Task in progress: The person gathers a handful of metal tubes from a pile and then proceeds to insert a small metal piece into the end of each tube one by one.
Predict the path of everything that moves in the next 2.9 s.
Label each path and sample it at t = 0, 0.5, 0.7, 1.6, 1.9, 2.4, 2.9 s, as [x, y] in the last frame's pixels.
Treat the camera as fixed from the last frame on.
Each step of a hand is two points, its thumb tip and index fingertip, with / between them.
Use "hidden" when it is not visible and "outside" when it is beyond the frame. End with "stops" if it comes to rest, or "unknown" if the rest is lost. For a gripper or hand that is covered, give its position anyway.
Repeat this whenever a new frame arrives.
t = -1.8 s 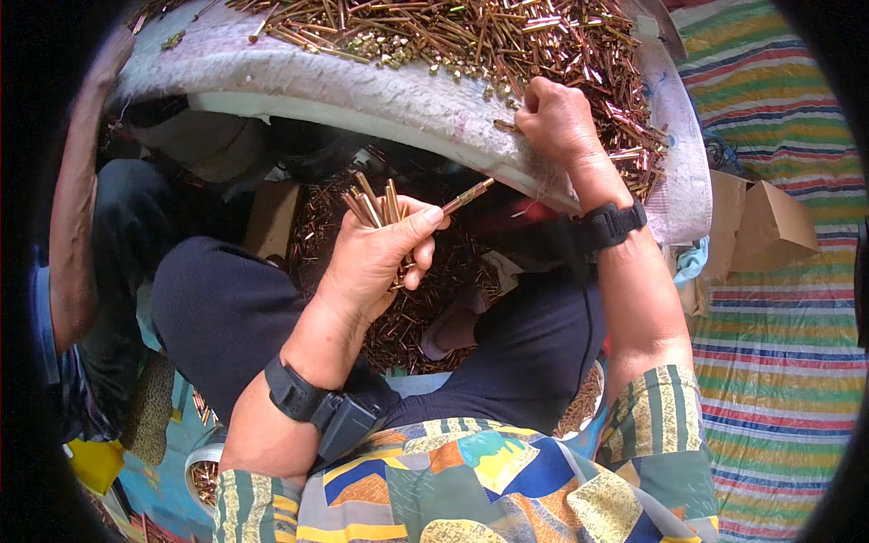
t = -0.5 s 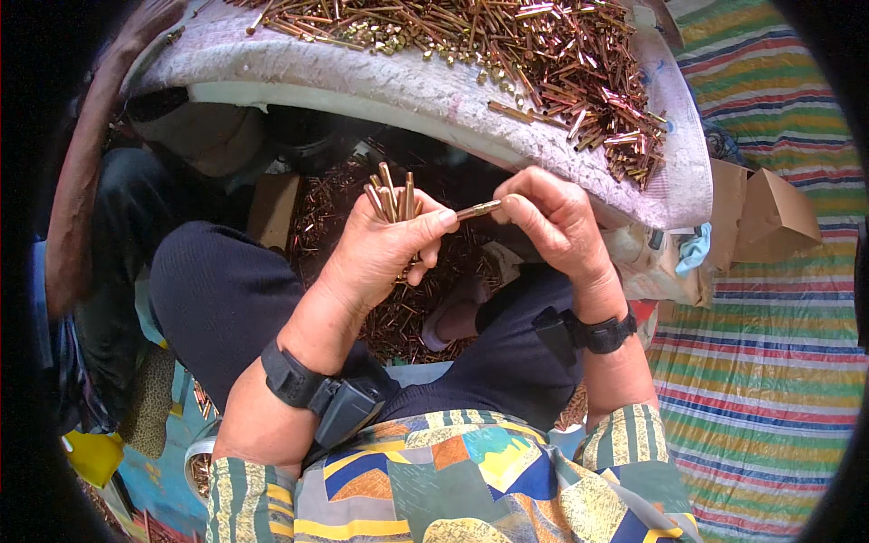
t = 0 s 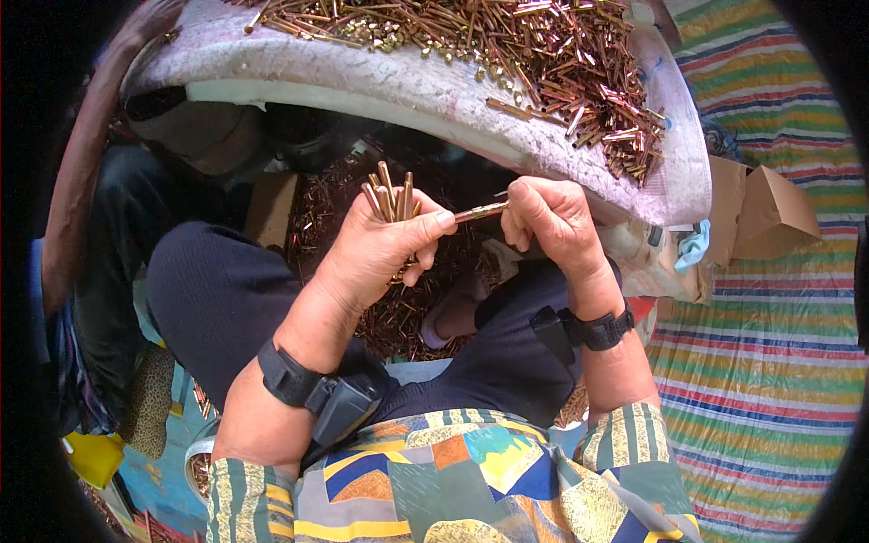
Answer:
bunch of brass-coloured bolts: [390, 197] [390, 200] [392, 196] [398, 175] [379, 196] [368, 185] [379, 186]
brass-coloured bolt: hidden hidden hidden hidden [455, 192] [453, 168] [470, 179]
copper-coloured metal sleeve: [508, 110] [508, 110] [508, 110] [508, 110] [508, 110] [520, 102] [522, 154]
left hand: [451, 216]/[446, 230] [452, 216]/[447, 230] [454, 214]/[448, 228] [471, 203]/[465, 199] [434, 190]/[446, 212] [428, 182]/[432, 204] [439, 186]/[442, 210]
right hand: [506, 195]/[505, 214] [506, 200]/[507, 226] [505, 195]/[506, 224] [469, 170]/[458, 178] [484, 163]/[472, 165] [531, 93]/[531, 86] [552, 137]/[548, 135]

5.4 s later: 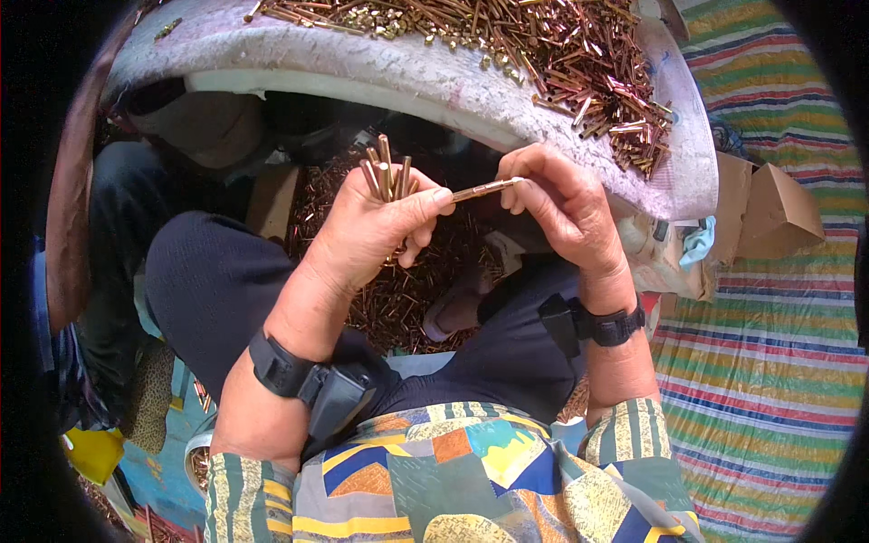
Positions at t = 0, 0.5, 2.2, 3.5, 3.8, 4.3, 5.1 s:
bunch of brass-coloured bolts: [386, 175] [391, 180] [403, 186] [351, 173] [369, 160] [415, 188] [390, 171]
brass-coloured bolt: [475, 191] [481, 207] [480, 219] hidden hidden hidden hidden
copper-coloured metal sleeve: [486, 189] [485, 205] [486, 220] hidden hidden hidden hidden
brass-coloured bolt: hidden hidden hidden [462, 240] [417, 271] [493, 191] [457, 150]
left hand: [450, 193]/[444, 209] [452, 201]/[446, 219] [460, 215]/[452, 226] [382, 140]/[405, 162] [408, 143]/[433, 168] [456, 195]/[470, 195] [441, 176]/[445, 187]
right hand: [520, 178]/[511, 179] [516, 207]/[521, 200] [515, 212]/[510, 224] [485, 199]/[474, 194] [427, 234]/[413, 238] [525, 167]/[518, 161] [537, 125]/[532, 115]

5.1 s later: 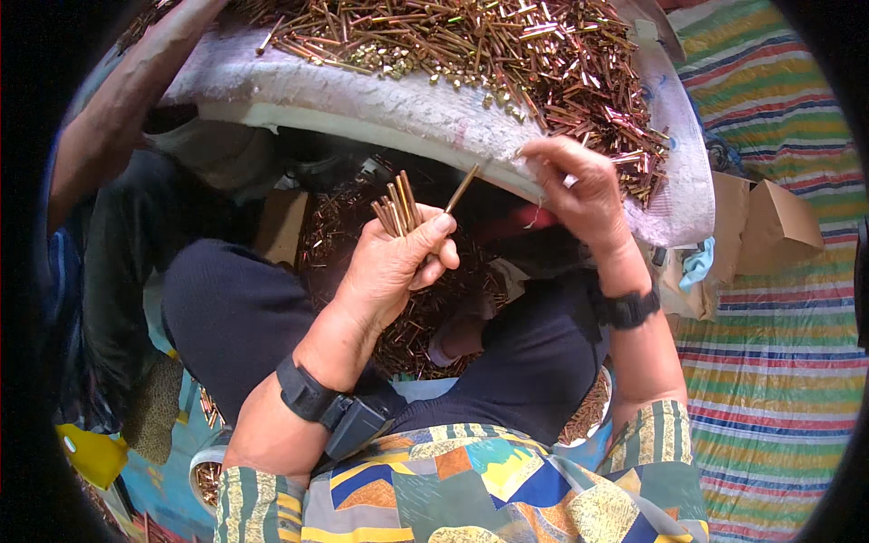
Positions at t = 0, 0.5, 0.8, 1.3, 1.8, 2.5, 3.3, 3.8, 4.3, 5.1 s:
bunch of brass-coloured bolts: [398, 210] [401, 220] [373, 206] [356, 201] [365, 194] [365, 191] [368, 193] [370, 194] [376, 195] [404, 212]
brass-coloured bolt: [460, 190] [451, 195] [408, 180] [382, 177] [395, 173] [393, 167] [399, 172] [403, 174] [405, 174] [433, 194]
brass-coloured bolt: hidden [482, 222] [437, 205] [440, 187] [451, 183] [447, 183] [453, 188] [456, 191] [460, 200] [474, 228]
copper-coloured metal sleeve: hidden hidden hidden hidden [500, 154] [458, 177] [454, 187] [451, 193] [456, 200] [472, 230]
left hand: [446, 216]/[450, 225] [445, 218]/[460, 227] [423, 205]/[436, 215] [403, 196]/[414, 202] [415, 193]/[423, 202] [415, 187]/[423, 195] unknown
right hand: [535, 164]/[531, 154] [492, 224]/[489, 216] [456, 208]/[454, 203] [500, 76]/[511, 78] [524, 144]/[529, 124] [493, 158]/[486, 159] [500, 103]/[498, 100] [498, 178]/[489, 163] [498, 185]/[494, 194] [506, 208]/[509, 239]

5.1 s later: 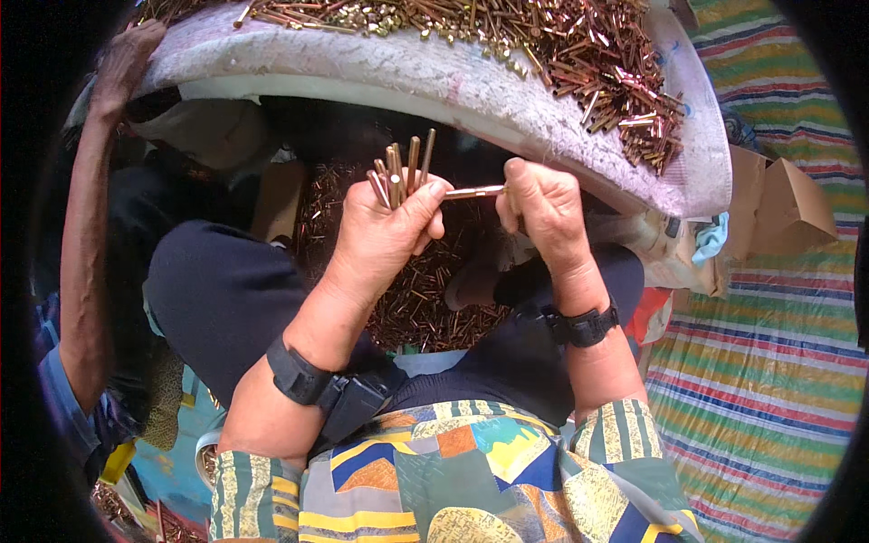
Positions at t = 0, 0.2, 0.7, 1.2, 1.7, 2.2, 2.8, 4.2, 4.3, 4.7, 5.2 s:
bunch of brass-coloured bolts: [396, 175] [396, 180] [379, 178] [393, 183] [399, 206] [389, 190] [398, 194] [392, 183] [394, 183] [405, 190] [406, 200]
brass-coloured bolt: [474, 191] [473, 207] [462, 198] [469, 214] hidden hidden hidden hidden hidden hidden hidden
copper-coloured metal sleeve: [471, 193] [470, 207] [459, 198] [467, 214] hidden hidden hidden hidden hidden hidden hidden
brass-coloured bolt: hidden hidden hidden hidden [475, 200] [468, 184] [481, 199] [478, 185] [478, 185] [484, 198] [481, 216]
brass-coloured metal sleeve: hidden hidden hidden hidden hidden hidden [489, 195] [475, 186] [476, 186] [481, 200] [480, 216]
left hand: [440, 184]/[447, 194] [442, 190]/[447, 197] [428, 189]/[435, 195] [442, 198]/[449, 203] [448, 218]/[449, 242] [435, 201]/[443, 211] [448, 212]/[454, 216] [442, 199]/[450, 208] [444, 200]/[452, 209] [451, 208]/[453, 217] [451, 220]/[454, 231]
right hand: [509, 170]/[513, 203] [501, 190]/[499, 199] [500, 183]/[499, 206] [505, 188]/[513, 217] [542, 145]/[541, 151] [595, 116]/[593, 125] [515, 183]/[518, 170] [512, 178]/[511, 138] [512, 178]/[516, 139] [513, 178]/[511, 171] [510, 192]/[515, 212]

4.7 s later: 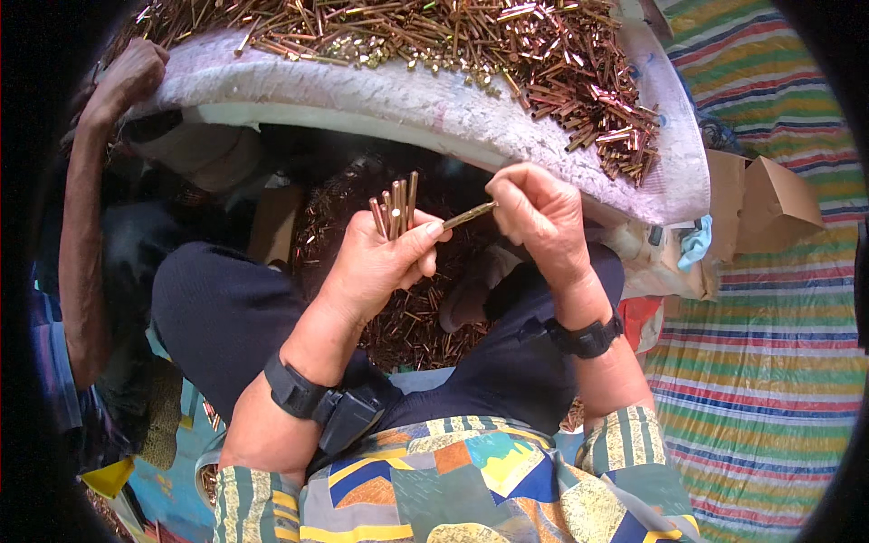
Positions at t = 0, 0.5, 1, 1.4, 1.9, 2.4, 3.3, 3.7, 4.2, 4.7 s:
bunch of brass-coloured bolts: [395, 210] [397, 220] [390, 212] [397, 216] [418, 239] [369, 215] [380, 209] [381, 208] [368, 201] [370, 198]
brass-coloured bolt: [468, 216] [467, 233] [468, 223] [464, 234] hidden hidden hidden hidden hidden hidden
brass-coloured metal sleeve: [466, 217] [465, 233] [465, 224] [461, 234] hidden hidden hidden hidden hidden hidden
brass-coloured bolt: hidden hidden hidden hidden [430, 234] [431, 188] [458, 197] [456, 199] [453, 191] [453, 189]
copper-coloured metal sleeve: hidden hidden hidden hidden hidden hidden [508, 170] [493, 175] [449, 194] [449, 192]
left hand: [439, 226]/[441, 235] [439, 237]/[442, 248] [435, 234]/[439, 244] [437, 236]/[440, 248] [456, 250]/[457, 252] [416, 218]/[425, 240] [433, 221]/[441, 224] [432, 221]/[440, 221] [420, 207]/[431, 212] [421, 206]/[434, 212]
right hand: [494, 196]/[493, 190] [493, 208]/[499, 227] [501, 209]/[498, 215] [492, 210]/[498, 236] [455, 214]/[451, 210] [527, 102]/[535, 102] [545, 162]/[536, 154] [529, 158]/[521, 156] [523, 89]/[522, 87] [517, 135]/[509, 132]

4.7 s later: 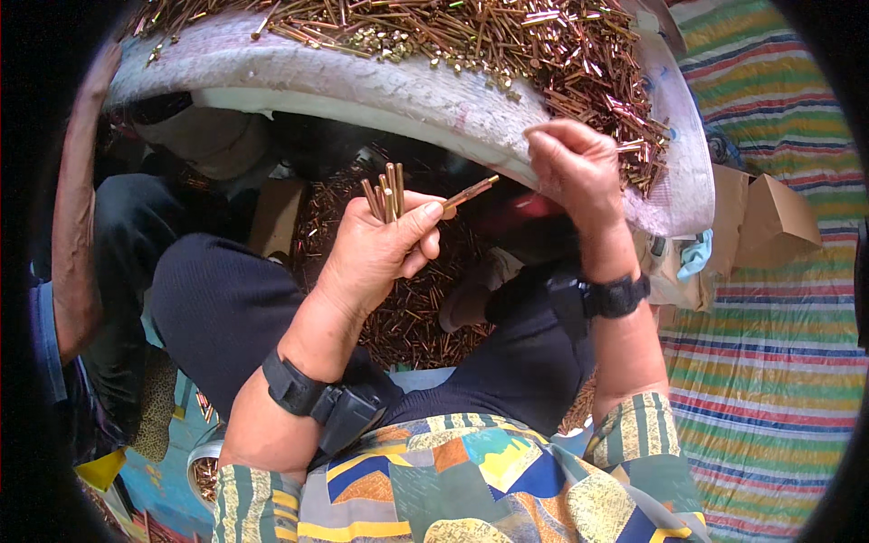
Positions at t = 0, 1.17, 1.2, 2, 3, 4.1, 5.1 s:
bunch of brass-coloured bolts: [386, 195] [403, 213] [406, 214] [413, 217] [414, 226] [416, 219] [392, 196]
brass-coloured bolt: [471, 191] [490, 227] [490, 228] [492, 237] hidden hidden hidden
copper-coloured metal sleeve: [467, 194] [485, 228] [487, 229] [488, 238] hidden hidden hidden
brass-coloured bolt: hidden hidden hidden hidden [481, 222] [481, 240] [477, 193]
brass-coloured metal sleeve: hidden hidden hidden hidden hidden [498, 238] [470, 197]
left hand: [438, 206]/[450, 214] [456, 232]/[459, 241] [456, 235]/[459, 243] [463, 239]/[464, 251] [458, 247]/[459, 267] [464, 239]/[468, 245] [446, 206]/[450, 217]
right hand: [536, 140]/[527, 137] [522, 212]/[516, 221] [520, 216]/[517, 228] [519, 222]/[517, 233] [582, 169]/[577, 161] [489, 242]/[487, 229] [525, 172]/[516, 160]

